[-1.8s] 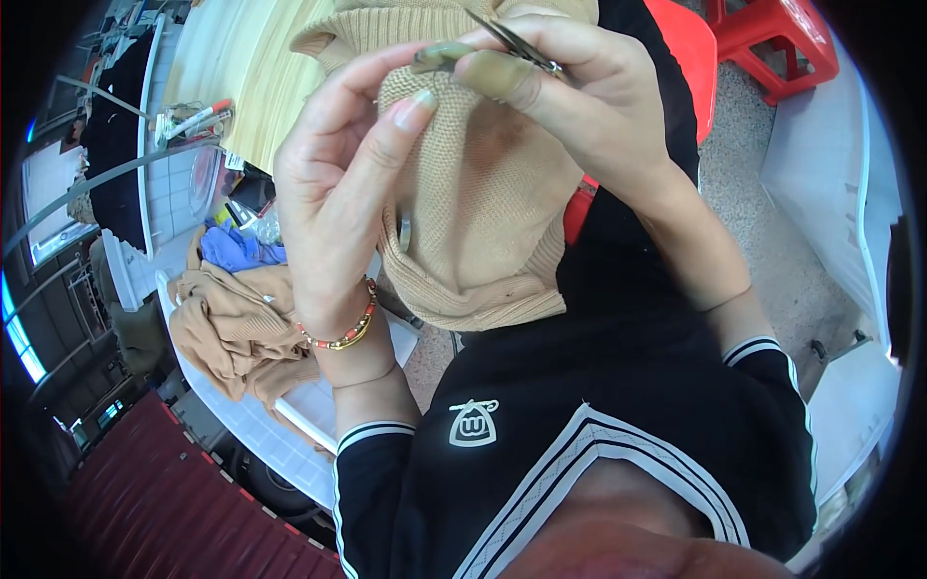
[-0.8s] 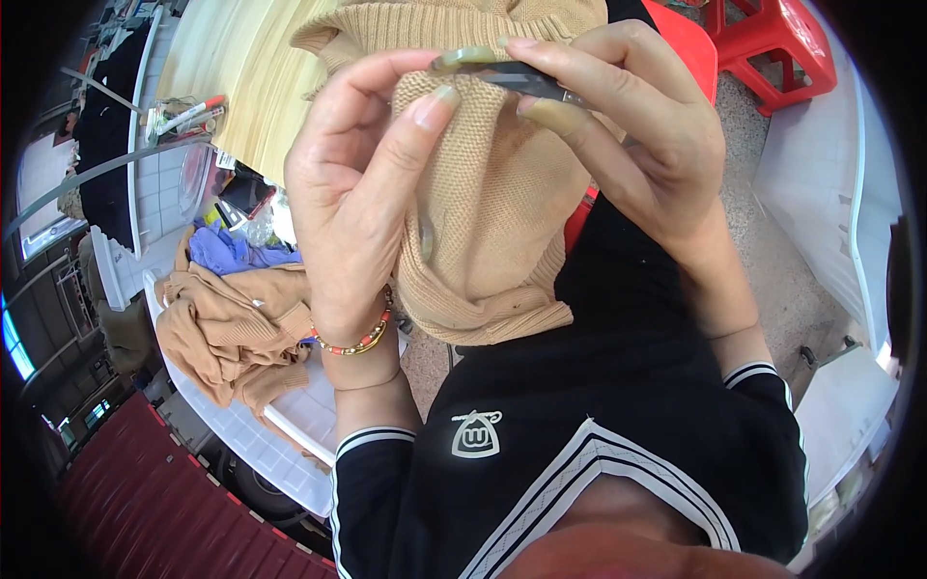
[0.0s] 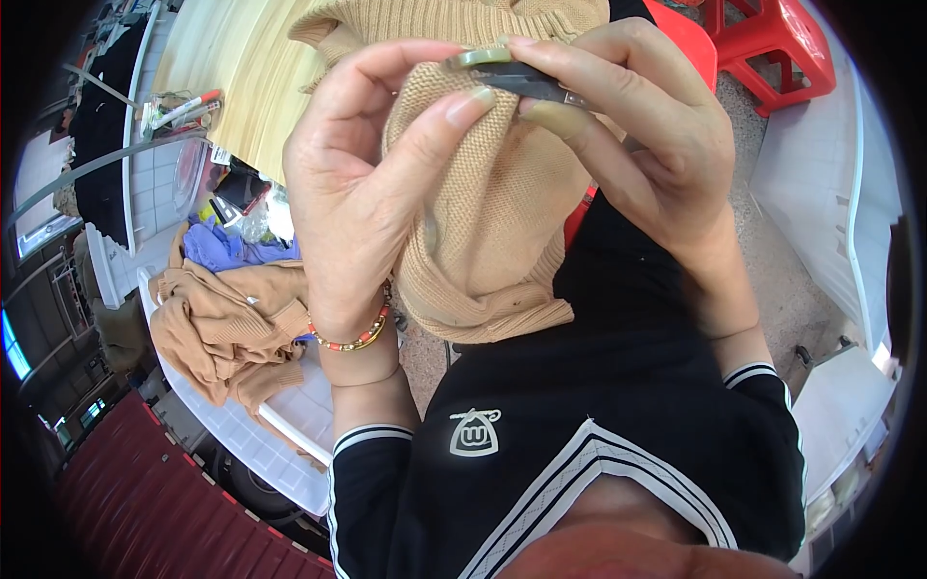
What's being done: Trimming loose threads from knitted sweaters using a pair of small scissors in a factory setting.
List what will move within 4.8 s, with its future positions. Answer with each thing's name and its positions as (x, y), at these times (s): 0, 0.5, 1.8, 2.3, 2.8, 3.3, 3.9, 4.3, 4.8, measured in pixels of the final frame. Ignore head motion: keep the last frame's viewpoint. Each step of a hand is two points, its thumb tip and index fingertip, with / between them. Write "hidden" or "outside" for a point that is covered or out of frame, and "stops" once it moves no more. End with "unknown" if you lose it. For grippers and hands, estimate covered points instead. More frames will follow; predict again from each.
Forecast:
tan knitted cardigan with buttons: (485, 181) (486, 183) (500, 192) (467, 204) (439, 259) (429, 269) (410, 308) (411, 311) (466, 263)
small black thread snips: (533, 83) (537, 89) (549, 82) (577, 73) (508, 129) (447, 203) (458, 281) (504, 288) (540, 178)
left hand: (472, 103)/(445, 48) (473, 104)/(444, 40) (503, 124)/(462, 50) (456, 250)/(338, 148) (366, 273)/(340, 183) (381, 251)/(347, 218) (369, 304)/(351, 227) (329, 292)/(288, 181) (418, 238)/(371, 148)
right hand: (541, 116)/(508, 41) (544, 117)/(512, 41) (558, 109)/(527, 41) (522, 81)/(512, 11) (492, 165)/(465, 78) (449, 231)/(399, 166) (433, 288)/(352, 241) (448, 259)/(389, 218) (456, 204)/(440, 156)

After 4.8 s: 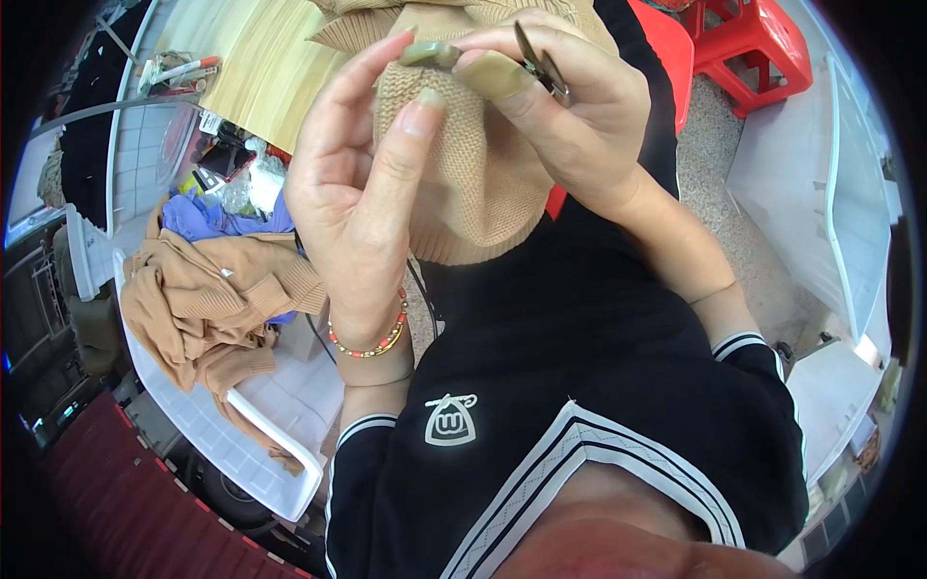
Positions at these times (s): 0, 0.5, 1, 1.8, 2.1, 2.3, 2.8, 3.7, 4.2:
tan knitted cardigan with buttons: (471, 145) (470, 143) (475, 144) (468, 146) (443, 151) (435, 147) (434, 149) (437, 152) (435, 160)
small black thread snips: (543, 65) (517, 87) (504, 74) (485, 66) (416, 55) (405, 57) (398, 65) (388, 81) hidden
left hand: (427, 108)/(390, 36) (436, 104)/(390, 52) (448, 101)/(403, 50) (437, 106)/(398, 47) (384, 112)/(345, 63) (379, 102)/(346, 61) (373, 108)/(359, 79) (385, 108)/(365, 78) (353, 169)/(340, 125)
right hand: (464, 89)/(454, 43) (499, 122)/(479, 53) (499, 105)/(483, 29) (497, 99)/(471, 32) (440, 113)/(412, 54) (424, 84)/(395, 40) (437, 98)/(406, 50) (442, 95)/(412, 47) (459, 35)/(461, 15)

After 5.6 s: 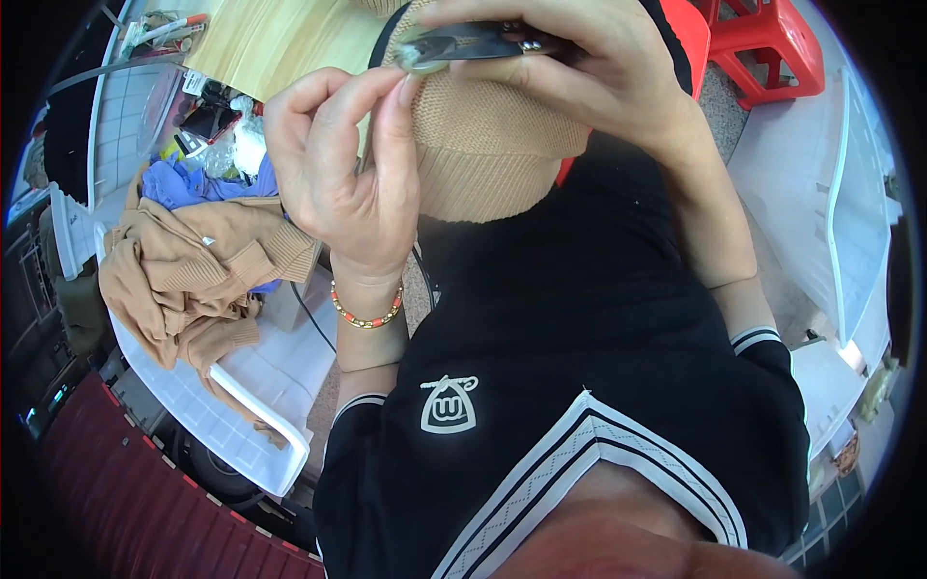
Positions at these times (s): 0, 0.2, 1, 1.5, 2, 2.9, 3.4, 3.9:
tan knitted cardigan with buttons: (490, 130) (490, 125) (489, 103) (479, 106) (461, 95) (481, 111) (471, 104) (489, 83)
small black thread snips: (485, 42) (483, 29) outside outside (496, 21) (489, 25) outside outside
left hand: (405, 86)/(393, 68) (411, 85)/(396, 62) (413, 67)/(389, 45) (380, 47)/(372, 34) unknown
right hand: (482, 46)/(444, 20) (475, 46)/(440, 18) (441, 31)/(426, 2) (465, 32)/outside (518, 62)/outside (533, 50)/outside outside outside

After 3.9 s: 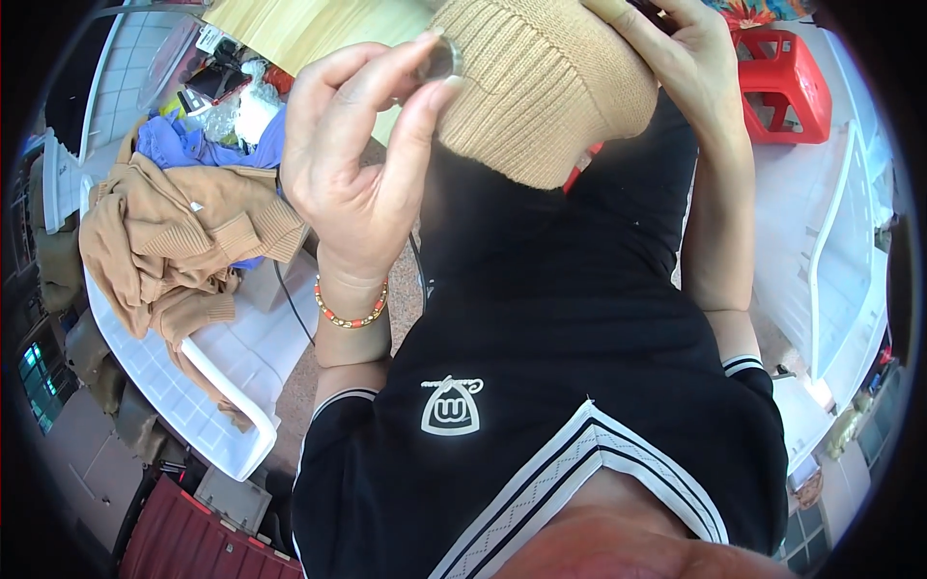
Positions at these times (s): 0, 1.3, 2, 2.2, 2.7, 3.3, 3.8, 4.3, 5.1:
tan knitted cardigan with buttons: (536, 84) (486, 100) (482, 103) (482, 104) (485, 103) (575, 7) (674, 15) (676, 40) (682, 55)
small black thread snips: (655, 12) (468, 37) (460, 39) (466, 37) (466, 46) (525, 170) (761, 95) (818, 145) (781, 121)
left hand: (446, 91)/(425, 43) (404, 48)/(407, 40) (410, 46)/(413, 39) (406, 49)/(412, 40) (404, 48)/(410, 39) (432, 17)/outside outside outside (728, 51)/(721, 55)
right hand: outside (519, 43)/(476, 1) (511, 45)/(476, 5) (514, 55)/outside (513, 72)/(479, 14) (529, 123)/(506, 76) (726, 55)/(703, 37) (804, 114)/(785, 83) (764, 117)/(783, 104)

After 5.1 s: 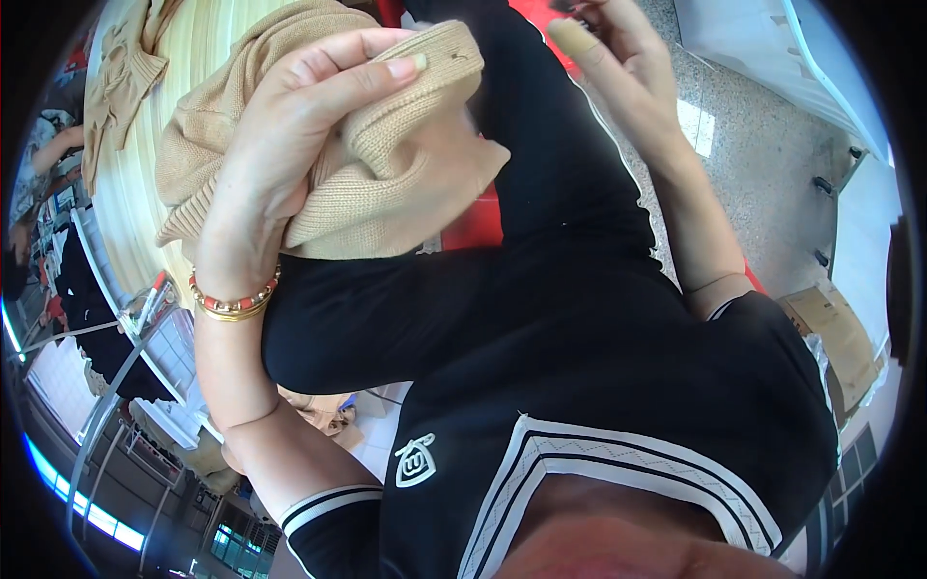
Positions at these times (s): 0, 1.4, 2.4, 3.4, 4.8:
tan knitted cardigan with buttons: (377, 152) (372, 165) (331, 150) (253, 145) (264, 266)
small black thread snips: (577, 9) (555, 14) (478, 39) (596, 12) (268, 227)
left hand: (404, 60)/(425, 44) (404, 101)/(427, 62) (356, 61)/(388, 57) (450, 69)/(470, 34) (232, 276)/(236, 241)
right hand: (551, 34)/outside (497, 48)/(509, 42) (477, 65)/(441, 8) (542, 37)/outside (298, 232)/(233, 221)

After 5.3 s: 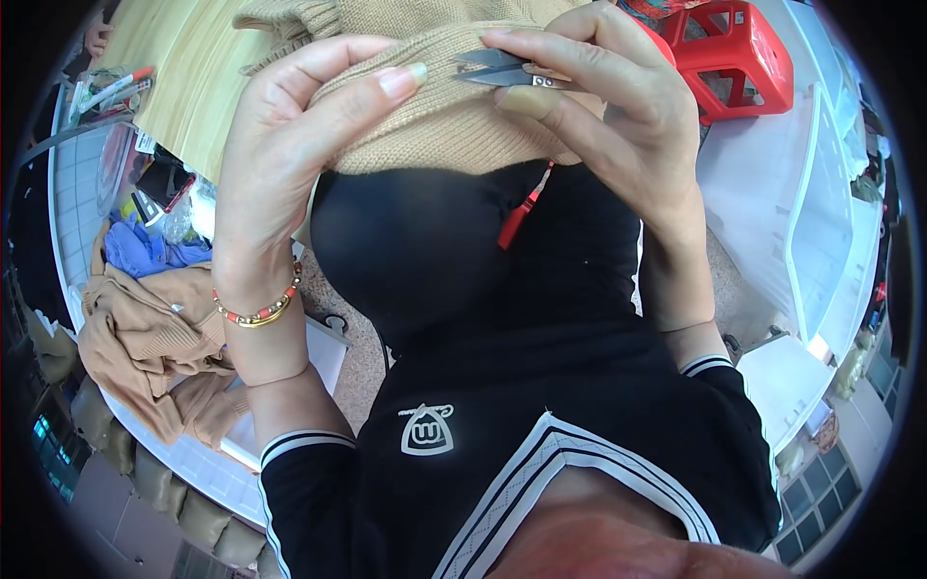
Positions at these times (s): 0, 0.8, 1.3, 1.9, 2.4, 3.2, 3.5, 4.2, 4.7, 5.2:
tan knitted cardigan with buttons: (442, 101) (397, 78) (383, 95) (381, 94) (352, 5) (458, 46) (418, 41) (478, 22) outside hidden
small black thread snips: (514, 71) (509, 41) (434, 80) (427, 90) (501, 47) (581, 14) (456, 54) (564, 94) (625, 116) (674, 138)
left hand: (397, 76)/(412, 53) (288, 125)/(331, 101) (316, 103)/(351, 70) (320, 85)/(343, 47) (418, 48)/(428, 20) (368, 19)/outside (349, 21)/outside (426, 26)/outside unknown
right hand: (516, 107)/(497, 21) (511, 80)/(477, 6) (471, 113)/(421, 53) (453, 127)/(398, 65) (515, 60)/outside (548, 34)/outside (489, 81)/(457, 19) (521, 116)/(537, 47) (666, 128)/(656, 76) (644, 128)/(640, 82)

